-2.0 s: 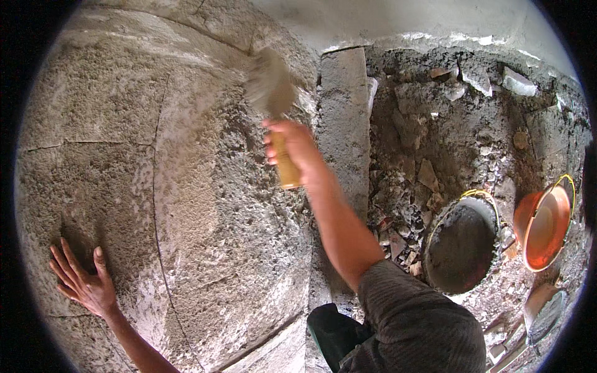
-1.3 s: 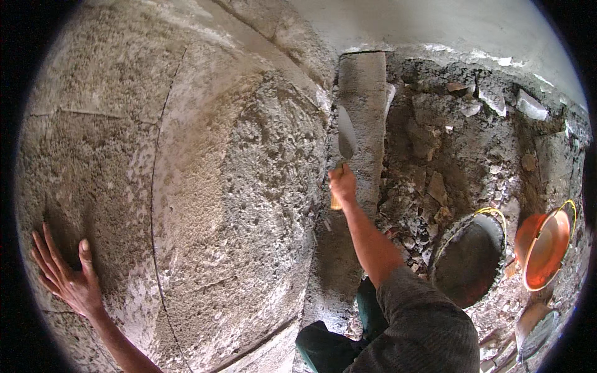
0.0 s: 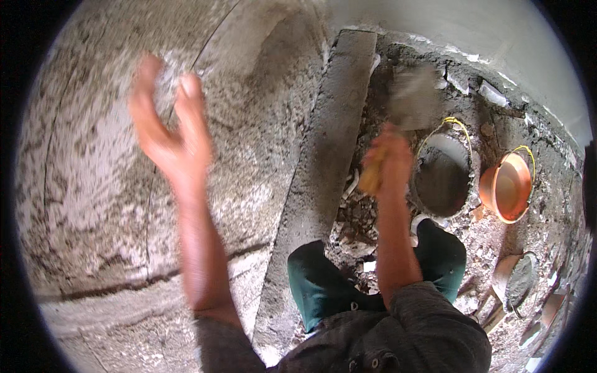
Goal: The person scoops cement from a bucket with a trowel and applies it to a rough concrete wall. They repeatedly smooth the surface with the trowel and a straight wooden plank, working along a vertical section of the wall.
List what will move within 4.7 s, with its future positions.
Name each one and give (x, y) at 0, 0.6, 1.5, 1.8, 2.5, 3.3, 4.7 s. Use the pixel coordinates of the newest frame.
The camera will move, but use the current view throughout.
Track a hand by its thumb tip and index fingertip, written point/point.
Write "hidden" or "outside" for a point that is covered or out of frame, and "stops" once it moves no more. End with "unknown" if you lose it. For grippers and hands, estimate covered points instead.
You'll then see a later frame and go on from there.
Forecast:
steel trowel with wooden handle: (403, 119) (262, 194) (481, 212) (505, 231) (451, 221) (447, 224) (446, 234)
dark cement bucket with yellow handle: (442, 173) (442, 173) (433, 173) (434, 201) (418, 256) stops
left hand: (190, 76)/(156, 60) (297, 215)/(309, 212) (403, 197)/(411, 203) (400, 224)/(404, 224) (394, 271)/(394, 282) stops
right hand: (390, 137)/(383, 130) (277, 248)/(284, 223) (474, 231)/(468, 221) (489, 256)/(488, 242) (461, 237)/(463, 232) (458, 241)/(461, 237) (451, 253)/(455, 252)

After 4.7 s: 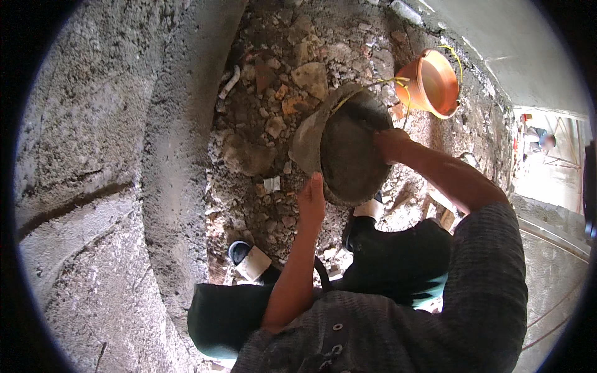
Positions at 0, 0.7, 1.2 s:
steel trowel with wooden handle: (370, 129) (382, 143) (390, 144)
right hand: (382, 151)/(386, 150) (393, 155)/(392, 143) (408, 167)/(414, 162)

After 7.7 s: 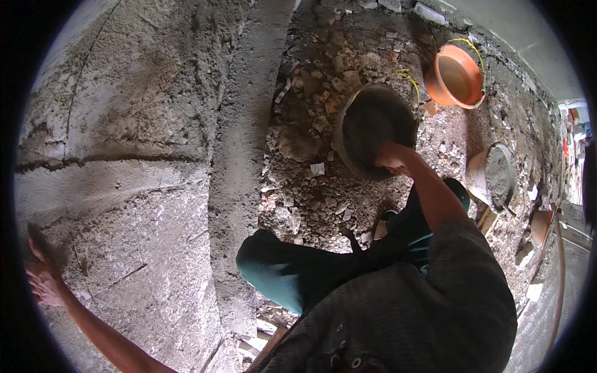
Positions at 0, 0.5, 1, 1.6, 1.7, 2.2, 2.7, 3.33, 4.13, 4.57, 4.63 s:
steel trowel with wooden handle: (381, 142) (375, 136) (211, 172) (555, 131) (551, 132) hidden outside outside (250, 48) (300, 93) (308, 100)
dark cement bucket with yellow handle: (375, 131) (375, 131) (375, 131) (375, 131) (375, 131) (375, 131) (375, 131) (375, 131) (375, 131) (365, 117) (361, 109)
right hand: (380, 166)/(386, 167) (376, 153)/(374, 156) (213, 205)/(217, 204) (554, 166)/(550, 171) (558, 161)/(556, 169) unknown

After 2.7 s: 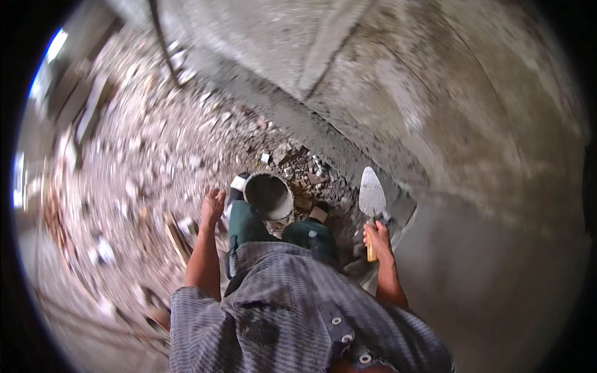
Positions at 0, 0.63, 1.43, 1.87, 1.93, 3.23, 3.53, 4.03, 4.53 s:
steel trowel with wooden handle: (372, 210) (359, 175) (344, 160) (302, 170) (297, 171) (288, 181) (295, 181) (296, 196) (296, 177)
dark cement bucket with yellow handle: (268, 197) (268, 197) (268, 197) (278, 195) (282, 195) (285, 187) (283, 189) (283, 189) (278, 192)
left hand: (222, 193)/(217, 192) (288, 255)/(285, 252) (244, 200)/(231, 195) (257, 178)/(253, 187) (264, 175)/(260, 184) (259, 168)/(258, 174) (256, 172)/(255, 178) (256, 172)/(255, 176) (246, 183)/(246, 185)
right hand: (365, 225)/(366, 226) (365, 194)/(368, 193) (350, 170)/(349, 170) (319, 178)/(316, 170) (315, 177)/(312, 171) (297, 187)/(299, 184) (311, 177)/(310, 172) (308, 195)/(308, 191) (315, 180)/(315, 173)

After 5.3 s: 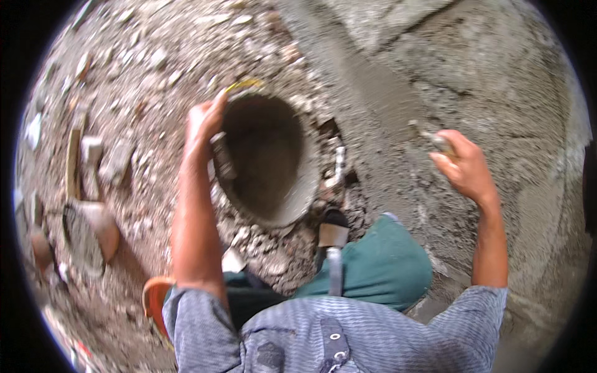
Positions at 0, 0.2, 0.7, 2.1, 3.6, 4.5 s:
steel trowel with wooden handle: (406, 117) (310, 136) (283, 179) (279, 192) (300, 165) (285, 177)
left hand: (223, 95)/(221, 117) (231, 92)/(226, 109) (223, 98)/(221, 116) (226, 98)/(222, 120) (242, 98)/(232, 122) (233, 100)/(228, 124)
right hand: (438, 154)/(442, 137) (342, 145)/(343, 142) (319, 197)/(320, 184) (301, 203)/(304, 196) (319, 185)/(319, 182) (311, 198)/(316, 188)

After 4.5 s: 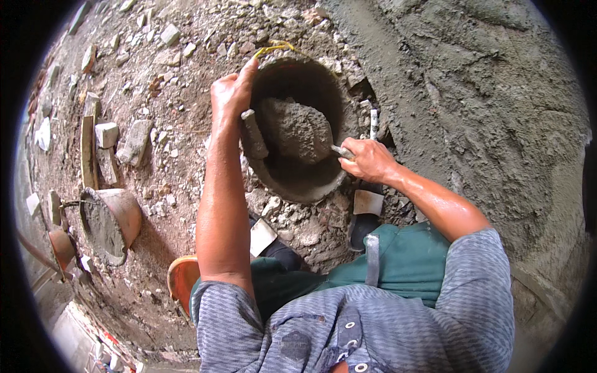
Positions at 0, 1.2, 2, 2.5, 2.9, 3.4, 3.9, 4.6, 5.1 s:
steel trowel with wooden handle: (315, 140) (357, 94) (334, 144) (541, 151) (336, 108) (315, 100) (333, 114) (335, 152) (341, 142)
dark cement bucket with yellow handle: (294, 128) (310, 125) (294, 128) (293, 128) (294, 131) (291, 132) (307, 126) (297, 129) (310, 133)
left hand: (253, 60)/(248, 87) (271, 56)/(259, 84) (250, 62)/(247, 86) (246, 64)/(241, 82) (253, 61)/(248, 91) (252, 65)/(248, 93) (280, 59)/(269, 83) (261, 65)/(251, 94) (283, 66)/(268, 97)
right hand: (345, 161)/(349, 150) (383, 110)/(383, 104) (378, 173)/(383, 161) (541, 174)/(537, 172) (356, 134)/(360, 125) (327, 125)/(332, 123) (339, 137)/(342, 131) (362, 174)/(364, 165) (354, 156)/(358, 152)

